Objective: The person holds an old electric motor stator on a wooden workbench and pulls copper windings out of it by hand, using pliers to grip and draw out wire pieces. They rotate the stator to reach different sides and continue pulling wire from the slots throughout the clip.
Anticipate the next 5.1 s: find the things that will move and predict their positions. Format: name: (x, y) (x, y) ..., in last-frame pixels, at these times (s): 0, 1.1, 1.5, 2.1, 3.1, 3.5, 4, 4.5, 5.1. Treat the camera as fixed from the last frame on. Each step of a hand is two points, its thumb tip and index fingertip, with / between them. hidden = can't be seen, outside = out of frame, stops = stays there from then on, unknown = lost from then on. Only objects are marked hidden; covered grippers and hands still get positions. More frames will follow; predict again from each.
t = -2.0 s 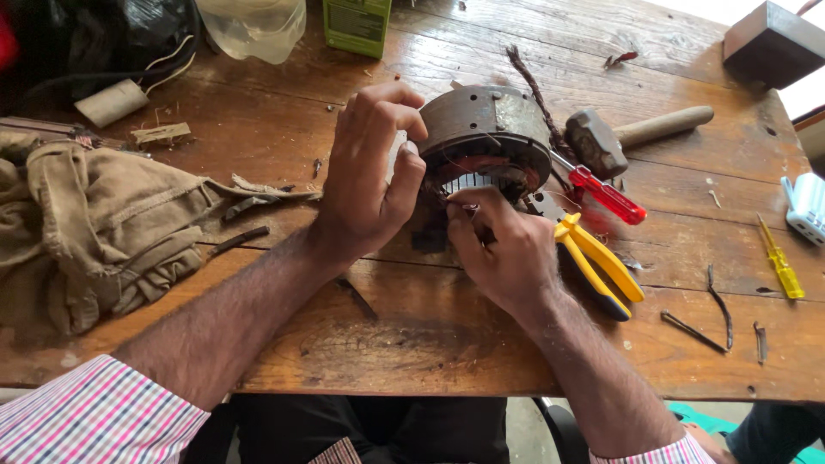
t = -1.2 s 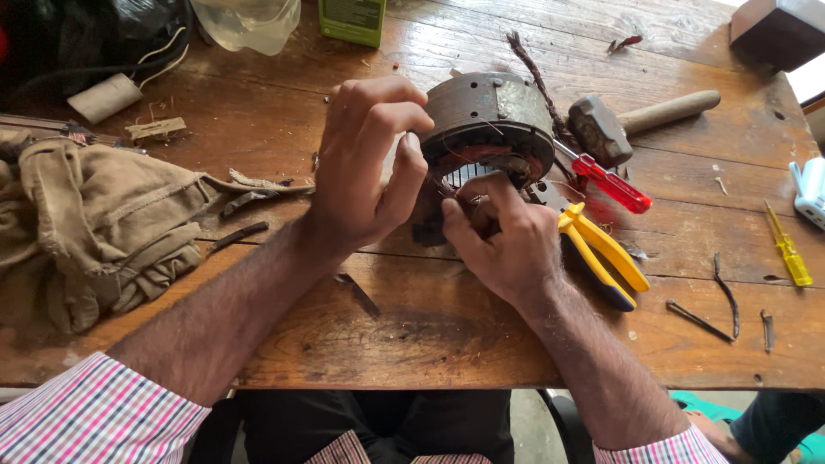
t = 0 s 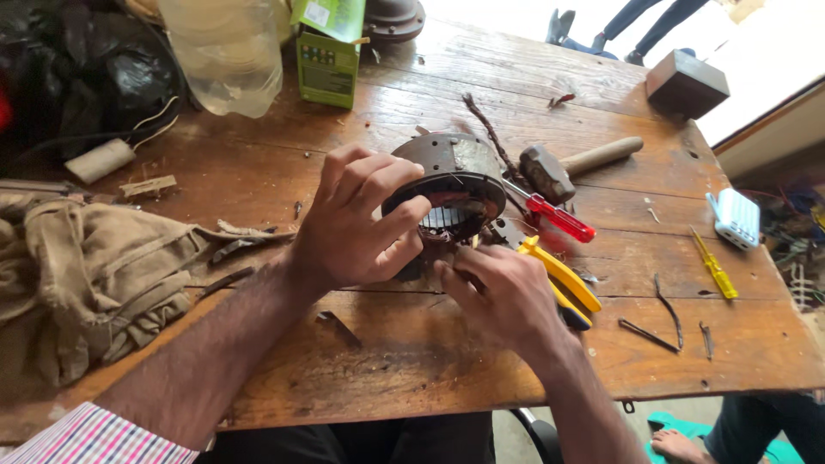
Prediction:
thin copper wire strands: hidden (509, 295) (525, 287) (527, 279) hidden hidden hidden hidden hidden
left hand: (416, 230)/(420, 205) (444, 267)/(463, 252) (454, 243)/(469, 239) (443, 247)/(425, 253) (458, 260)/(429, 267) (456, 250)/(453, 243) (461, 252)/(463, 236) (454, 244)/(455, 232) (452, 242)/(464, 227)
right hand: (443, 276)/(456, 272) (546, 310)/(550, 304) (557, 301)/(558, 292) (583, 298)/(579, 301) (668, 332)/(665, 330) (462, 283)/(475, 247) (466, 280)/(463, 282) (439, 313)/(465, 260) (484, 258)/(482, 253)

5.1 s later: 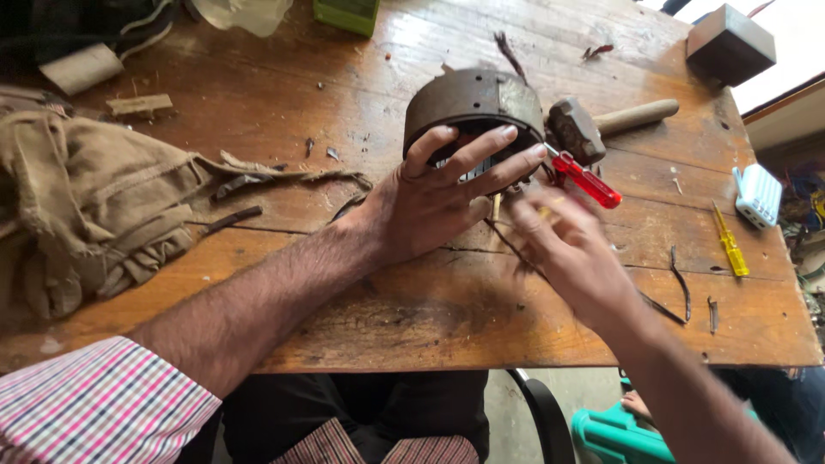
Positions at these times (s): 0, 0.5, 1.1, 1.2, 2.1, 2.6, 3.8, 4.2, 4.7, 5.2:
electric motor stator: (473, 129) (474, 131) (472, 131) (473, 131) (472, 132) (474, 133) (485, 125) (483, 115) (480, 121) (481, 133)
left hand: (478, 195)/(493, 179) (485, 200)/(501, 181) (476, 194)/(487, 181) (476, 196)/(487, 181) (478, 198)/(482, 189) (484, 202)/(468, 205) (446, 193)/(486, 99) (439, 170)/(486, 97) (441, 179)/(479, 104) (452, 194)/(483, 171)
right hand: (516, 214)/(512, 209) (492, 229)/(501, 213) (506, 258)/(517, 246) (503, 247)/(511, 251) (523, 255)/(530, 253) (533, 248)/(526, 266) (442, 199)/(449, 177) (446, 195)/(455, 168) (441, 204)/(458, 208) (506, 233)/(510, 223)

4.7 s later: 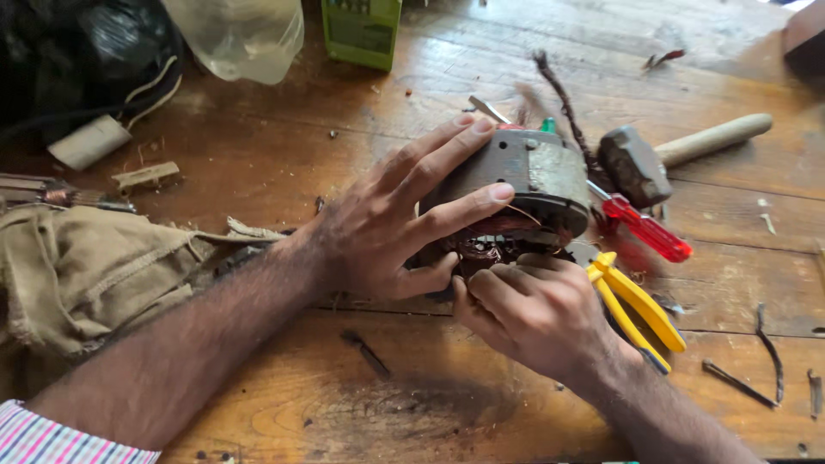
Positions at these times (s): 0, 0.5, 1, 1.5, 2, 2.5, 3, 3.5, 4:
electric motor stator: (508, 193) (508, 216) (503, 200) (503, 200) (503, 199) (502, 206) (502, 199) stops
yellow-handled pliers: (621, 296) (621, 296) (621, 296) (621, 296) (621, 296) (621, 296) (621, 296) (621, 296) (606, 312)
left hand: (462, 258)/(501, 192) (473, 279)/(509, 272) (492, 275)/(497, 263) (509, 292)/(510, 269) (516, 292)/(512, 270) (512, 291)/(527, 273) (519, 284)/(535, 264) (516, 282)/(553, 271) (507, 281)/(533, 268)
right hand: (461, 287)/(482, 294) (542, 333)/(548, 318) (575, 350)/(559, 334) (592, 346)/(564, 323) (645, 362)/(733, 335) (524, 366)/(511, 342) (533, 320)/(526, 307) (529, 318)/(535, 312) (571, 335)/(572, 321)

